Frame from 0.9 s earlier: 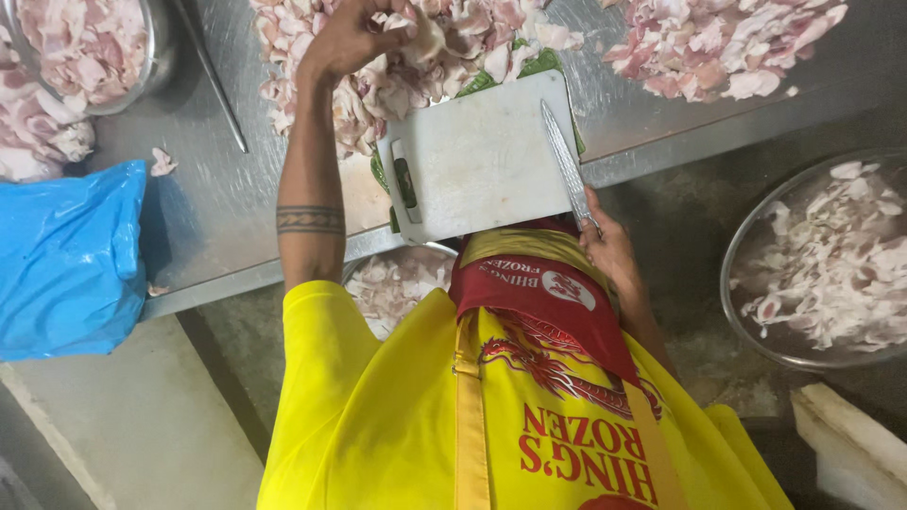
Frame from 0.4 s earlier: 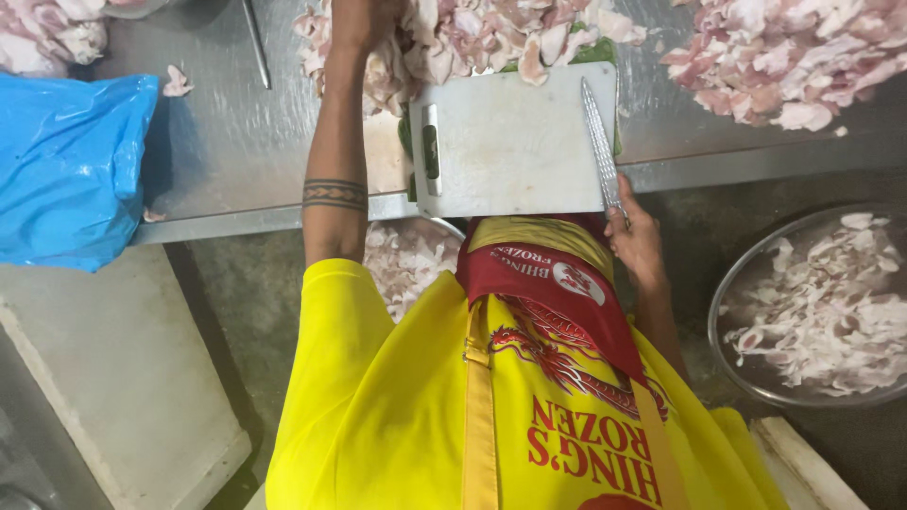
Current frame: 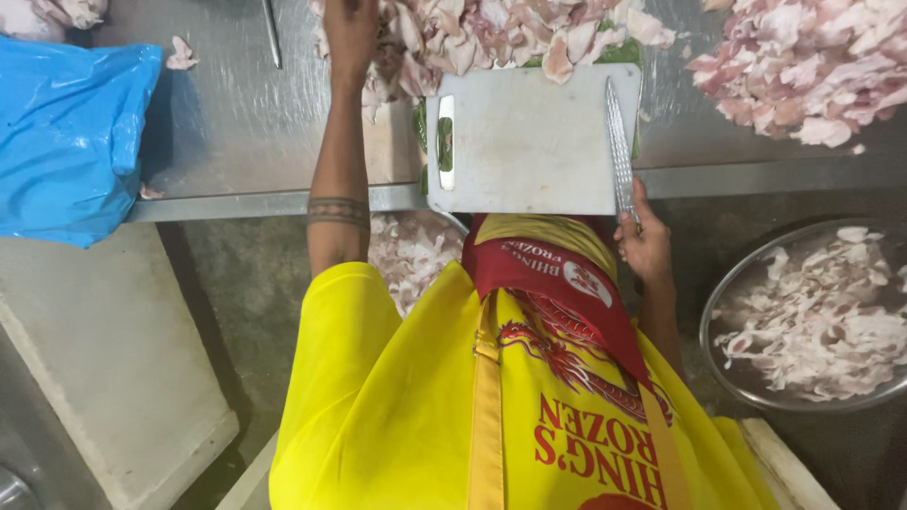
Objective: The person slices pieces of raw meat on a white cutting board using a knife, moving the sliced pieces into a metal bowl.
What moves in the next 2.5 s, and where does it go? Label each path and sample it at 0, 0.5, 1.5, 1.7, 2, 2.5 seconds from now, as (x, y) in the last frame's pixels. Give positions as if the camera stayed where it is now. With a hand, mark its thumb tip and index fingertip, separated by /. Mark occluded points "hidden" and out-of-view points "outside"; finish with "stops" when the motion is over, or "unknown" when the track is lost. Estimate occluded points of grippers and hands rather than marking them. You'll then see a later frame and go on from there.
steel knife: (619, 153) (627, 140) (602, 196) (619, 192) (619, 190) (614, 186)
piece of raw meat: hidden (402, 72) (544, 146) (572, 162) (556, 178) (559, 167)
left hand: (378, 7)/(371, 2) (409, 77)/(394, 62) (603, 124)/(592, 85) (577, 162)/(567, 132) (536, 177)/(539, 172) (563, 178)/(559, 156)
right hand: (621, 216)/(634, 181) (627, 205)/(642, 165) (606, 251)/(619, 220) (619, 255)/(631, 224) (620, 249)/(633, 215) (616, 242)/(630, 209)

